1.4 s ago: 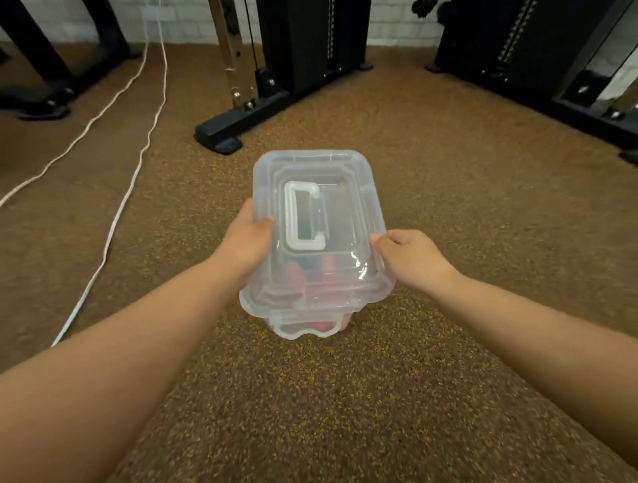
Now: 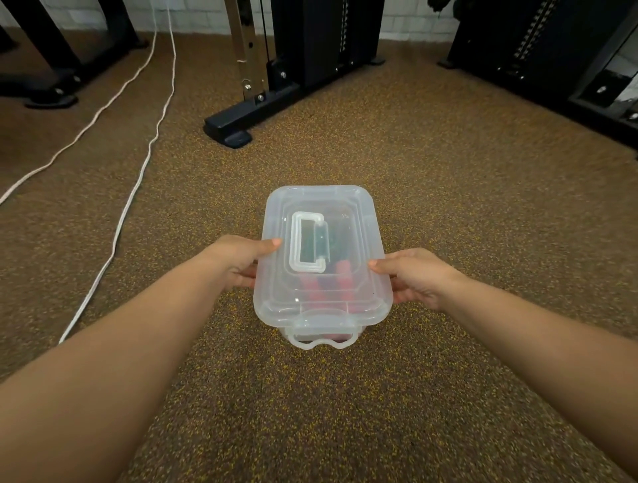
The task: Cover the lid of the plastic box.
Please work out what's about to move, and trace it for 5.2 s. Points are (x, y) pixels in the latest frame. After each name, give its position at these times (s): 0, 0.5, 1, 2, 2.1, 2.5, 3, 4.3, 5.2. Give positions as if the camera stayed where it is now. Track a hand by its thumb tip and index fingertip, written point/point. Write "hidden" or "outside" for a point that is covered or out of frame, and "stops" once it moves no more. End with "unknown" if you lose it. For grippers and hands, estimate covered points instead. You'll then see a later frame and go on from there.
clear plastic lid with white handle: (322, 254) (322, 254) (322, 256) (327, 290) (327, 291) (328, 290) (328, 286) stops
clear plastic box with red and green contents: (322, 294) (322, 292) (323, 288) (329, 312) (329, 312) (330, 313) (329, 310) stops
left hand: (283, 246)/(274, 254) (281, 235)/(278, 246) (281, 218)/(274, 229) (308, 189)/(291, 204) (311, 188)/(293, 208) (320, 207)/(310, 200) (313, 210)/(312, 191) (304, 375)/(319, 324) (298, 362)/(321, 321)
right hand: (368, 268)/(367, 270) (368, 262)/(366, 263) (367, 229)/(360, 234) (358, 198)/(345, 217) (355, 199)/(346, 214) (345, 212)/(344, 199) (357, 212)/(350, 195) (357, 381)/(346, 332) (363, 363)/(346, 331)

